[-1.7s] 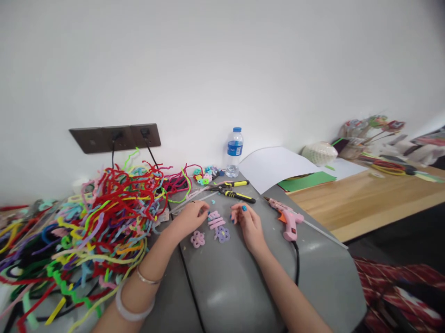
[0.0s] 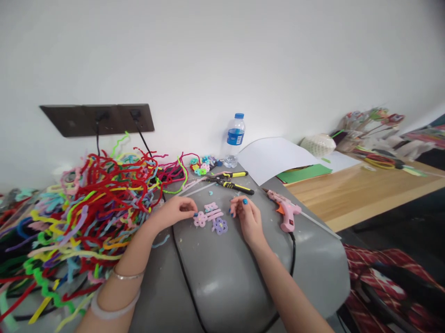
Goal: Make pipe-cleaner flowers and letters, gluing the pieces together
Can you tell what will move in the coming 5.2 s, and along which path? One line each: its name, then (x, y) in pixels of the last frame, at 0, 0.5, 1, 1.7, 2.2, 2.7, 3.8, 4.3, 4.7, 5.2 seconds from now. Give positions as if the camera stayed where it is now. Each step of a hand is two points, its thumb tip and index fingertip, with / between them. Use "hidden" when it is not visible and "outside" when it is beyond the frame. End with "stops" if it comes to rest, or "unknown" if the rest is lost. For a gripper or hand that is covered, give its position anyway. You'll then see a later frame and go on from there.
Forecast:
pink hot glue gun: (287, 209) (287, 209) (287, 209) (290, 212) (294, 214) (241, 224) (240, 227) stops
right hand: (243, 199)/(230, 203) (243, 199)/(230, 203) (243, 200)/(231, 204) (283, 222)/(292, 234) (281, 225)/(276, 226) (236, 237)/(245, 255) (233, 240)/(244, 257) (234, 244)/(248, 263) (234, 245)/(247, 262) (233, 249)/(248, 264)

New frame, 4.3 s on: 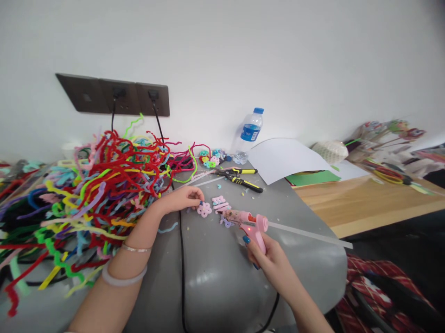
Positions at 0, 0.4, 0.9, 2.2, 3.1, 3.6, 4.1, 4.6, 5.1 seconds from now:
pink hot glue gun: (250, 222) (249, 222) (249, 224) (297, 212) (295, 217) (294, 215) (293, 214) (292, 215) (291, 211)
left hand: (202, 205)/(202, 203) (202, 205)/(202, 204) (202, 205)/(202, 204) (210, 207)/(203, 204) stops
right hand: (244, 236)/(254, 256) (243, 238)/(253, 255) (242, 241)/(254, 257) (293, 211)/(290, 232) (292, 216)/(299, 243) (289, 219)/(294, 236) (290, 220)/(295, 234) (291, 222)/(295, 230) unknown

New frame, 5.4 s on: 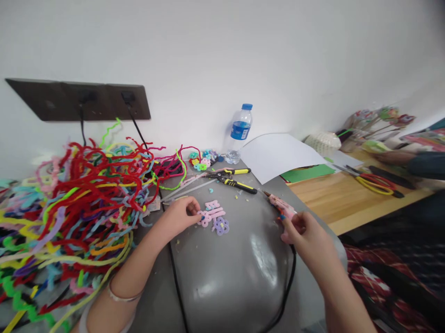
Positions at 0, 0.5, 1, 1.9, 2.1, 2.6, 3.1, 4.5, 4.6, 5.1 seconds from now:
right hand: (281, 219)/(290, 226) (284, 222)/(296, 230) (258, 216)/(257, 217) (215, 214)/(216, 216) (215, 214)/(215, 215) (216, 213)/(215, 213) stops

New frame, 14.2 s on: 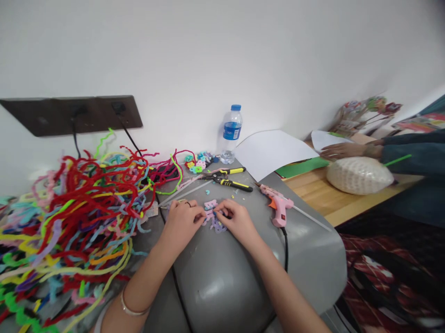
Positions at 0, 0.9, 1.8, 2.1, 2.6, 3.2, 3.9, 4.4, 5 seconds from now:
pink pipe-cleaner flower: (207, 217) (202, 219) (202, 219) (202, 221) (201, 224) (205, 192) (192, 198) (202, 220) (201, 220)
pink pipe-cleaner letter with purple flower: (213, 215) (213, 215) (213, 215) (216, 224) (215, 230) (218, 194) (210, 200) (217, 224) (216, 224)
left hand: (202, 216)/(205, 220) (196, 208)/(201, 211) (189, 202)/(194, 202) (189, 202)/(193, 203) (189, 202)/(193, 202) (185, 199)/(189, 199) (190, 205)/(193, 196) (170, 195)/(178, 191) (174, 197)/(181, 196)
right hand: (218, 214)/(214, 214) (218, 210)/(216, 210) (211, 202)/(213, 208) (218, 209)/(213, 213) (224, 217)/(223, 221) (232, 186)/(231, 190) (226, 189)/(224, 195) (221, 206)/(219, 209) (218, 195)/(212, 193)

